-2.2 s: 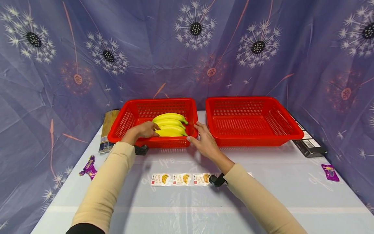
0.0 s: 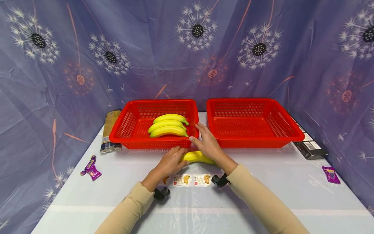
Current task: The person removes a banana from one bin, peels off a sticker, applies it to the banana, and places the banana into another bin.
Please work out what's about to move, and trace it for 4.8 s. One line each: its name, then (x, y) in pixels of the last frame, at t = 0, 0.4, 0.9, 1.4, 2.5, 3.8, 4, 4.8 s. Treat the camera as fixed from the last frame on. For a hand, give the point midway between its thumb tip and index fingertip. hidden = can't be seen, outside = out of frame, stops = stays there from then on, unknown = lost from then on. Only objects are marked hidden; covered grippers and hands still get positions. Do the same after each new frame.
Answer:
white sticker with banana picture: hidden hidden hidden (242, 180) (241, 181) (236, 169) (230, 169) (203, 161)
left hand: (188, 158) (196, 162) (213, 177) (227, 182) (227, 182) (225, 180) (220, 174) (197, 161)
right hand: (193, 132) (204, 142) (234, 171) (248, 181) (247, 182) (243, 169) (236, 169) (209, 162)

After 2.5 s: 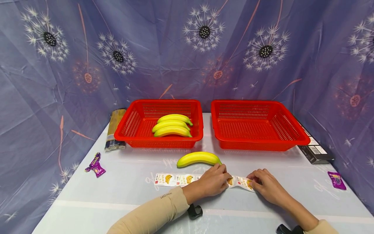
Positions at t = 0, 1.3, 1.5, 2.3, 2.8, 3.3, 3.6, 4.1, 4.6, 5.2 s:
white sticker with banana picture: (245, 183) (240, 171) (234, 170) (206, 162) (203, 156) stops
left hand: (230, 183) (228, 181) (223, 175) (200, 161) (196, 157) (195, 155) (195, 155) (195, 154) (198, 158) (197, 157)
right hand: (251, 185) (247, 170) (240, 170) (213, 162) (210, 158) (209, 158) (209, 158) (210, 154) (206, 157) (205, 157)

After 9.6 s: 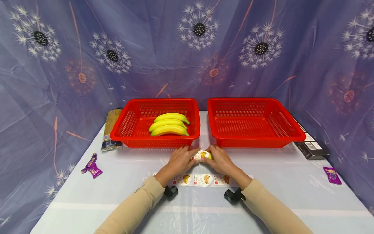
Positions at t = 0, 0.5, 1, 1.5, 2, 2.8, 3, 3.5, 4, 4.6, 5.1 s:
yellow banana: (199, 155) (199, 156) (198, 156) (197, 157) (197, 158) (198, 159) (198, 158) (213, 144) (240, 123) (242, 125) (236, 133)
white sticker with banana picture: (200, 155) (200, 155) (199, 156) (199, 156) (199, 157) (199, 157) (199, 157) (213, 143) (239, 121) (243, 123) (241, 132)
left hand: (199, 157) (195, 157) (190, 160) (188, 160) (184, 162) (184, 163) (184, 162) (197, 149) (223, 126) (230, 128) (230, 132)
right hand: (204, 158) (204, 158) (204, 159) (204, 159) (206, 159) (257, 143) (261, 143) stops

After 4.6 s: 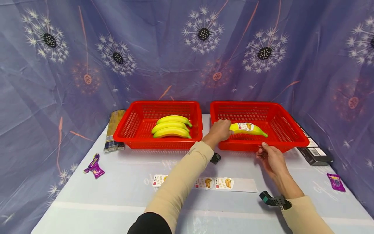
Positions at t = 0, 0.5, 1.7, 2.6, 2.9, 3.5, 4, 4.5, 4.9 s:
yellow banana: (245, 128) (239, 136) (242, 138) stops
yellow banana: (172, 132) (172, 132) (172, 132) (172, 132) (172, 132) (172, 131) (173, 132) (173, 129) (169, 112)
white sticker with banana picture: (246, 127) (243, 136) stops
left hand: (233, 131) (233, 135) (205, 126) (160, 123) (162, 125) (165, 131) (166, 132) (163, 127) (157, 117)
right hand: (263, 146) (264, 147) (227, 151) (196, 133) stops

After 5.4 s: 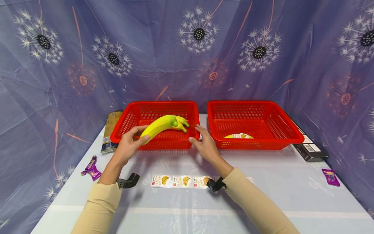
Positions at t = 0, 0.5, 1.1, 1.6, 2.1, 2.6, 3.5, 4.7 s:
yellow banana: (160, 125) (164, 152) (189, 158) (197, 157) stops
left hand: (148, 133) (150, 158) (176, 161) (188, 160) (189, 160) (203, 173) (209, 183) (209, 184)
right hand: (192, 133) (193, 133) (192, 133) (192, 134) (194, 135) (215, 159) (226, 183) (227, 182)

